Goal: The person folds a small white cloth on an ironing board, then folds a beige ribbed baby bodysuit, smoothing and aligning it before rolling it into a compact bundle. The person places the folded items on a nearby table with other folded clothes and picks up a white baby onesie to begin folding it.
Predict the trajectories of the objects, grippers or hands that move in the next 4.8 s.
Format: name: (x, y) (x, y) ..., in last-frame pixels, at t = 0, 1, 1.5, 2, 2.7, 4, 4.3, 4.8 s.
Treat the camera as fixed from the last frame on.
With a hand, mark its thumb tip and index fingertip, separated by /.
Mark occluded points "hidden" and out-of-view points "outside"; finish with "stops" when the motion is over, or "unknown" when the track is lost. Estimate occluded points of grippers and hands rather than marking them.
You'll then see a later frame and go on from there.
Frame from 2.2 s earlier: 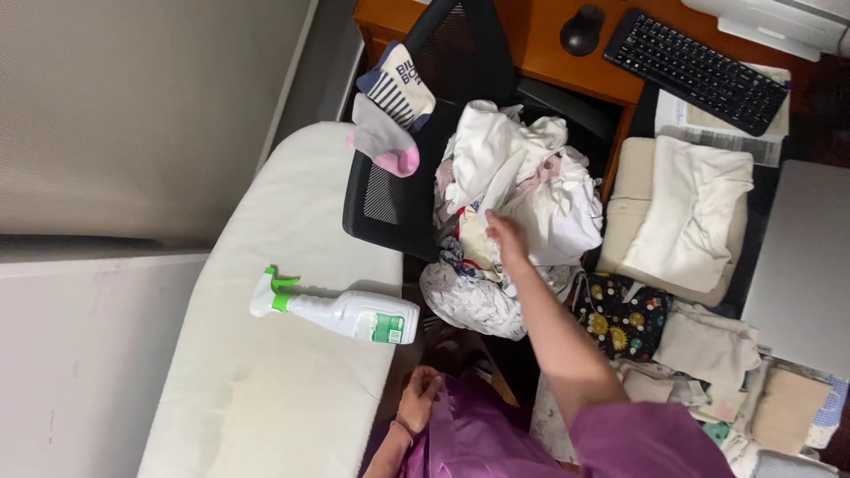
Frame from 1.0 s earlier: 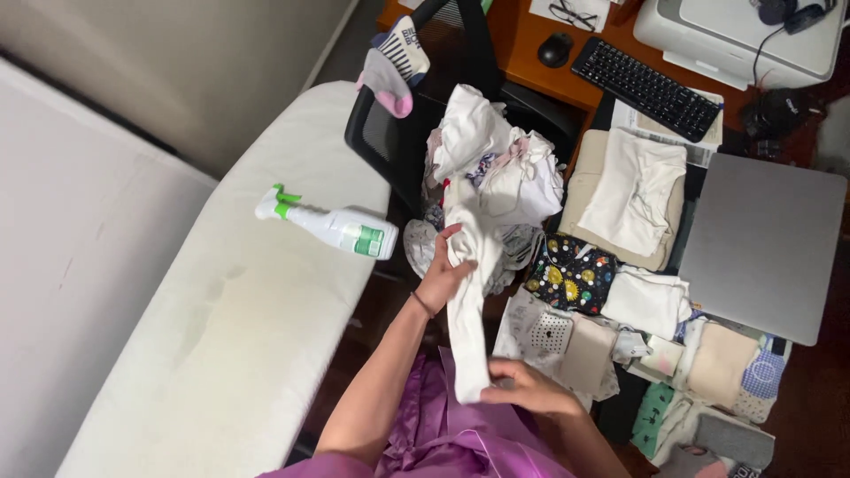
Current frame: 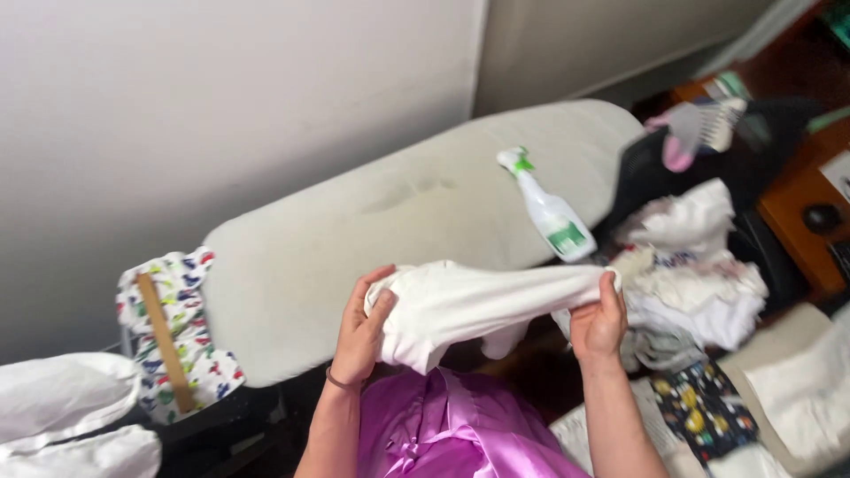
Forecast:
white long-sleeved baby onesie: (467, 303) (377, 222) (382, 226) (374, 216) (381, 220) (383, 223) (374, 222) (350, 209)
left hand: (390, 291)/(392, 266) (348, 299)/(328, 291) (313, 331)/(300, 336) (332, 251)/(335, 238) (359, 227)/(371, 228) (329, 234)/(329, 226) (273, 222)/(273, 219) (208, 204)/(201, 205)
right hand: (608, 274)/(600, 263) (441, 230)/(448, 232) (457, 232)/(464, 232) (392, 212)/(407, 193) (381, 198)/(386, 189) (413, 183)/(413, 185) (407, 181)/(407, 183) (395, 182)/(400, 176)

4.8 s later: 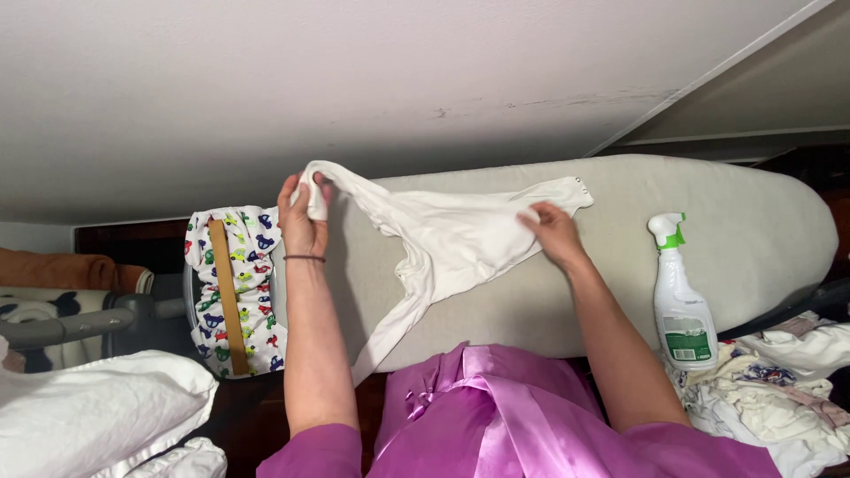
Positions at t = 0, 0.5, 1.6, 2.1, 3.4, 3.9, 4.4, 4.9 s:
white long-sleeved baby onesie: (458, 236) (463, 237) (459, 269) (454, 262) (449, 259) stops
left hand: (304, 184)/(295, 178) (424, 296)/(406, 296) (345, 387)/(337, 376) (515, 268)/(525, 261) (520, 267)/(521, 262) (521, 266)/(521, 257) stops
right hand: (518, 219)/(525, 210) (552, 224)/(571, 226) (588, 265)/(598, 276) (564, 277)/(566, 265) (532, 270)/(534, 263) stops

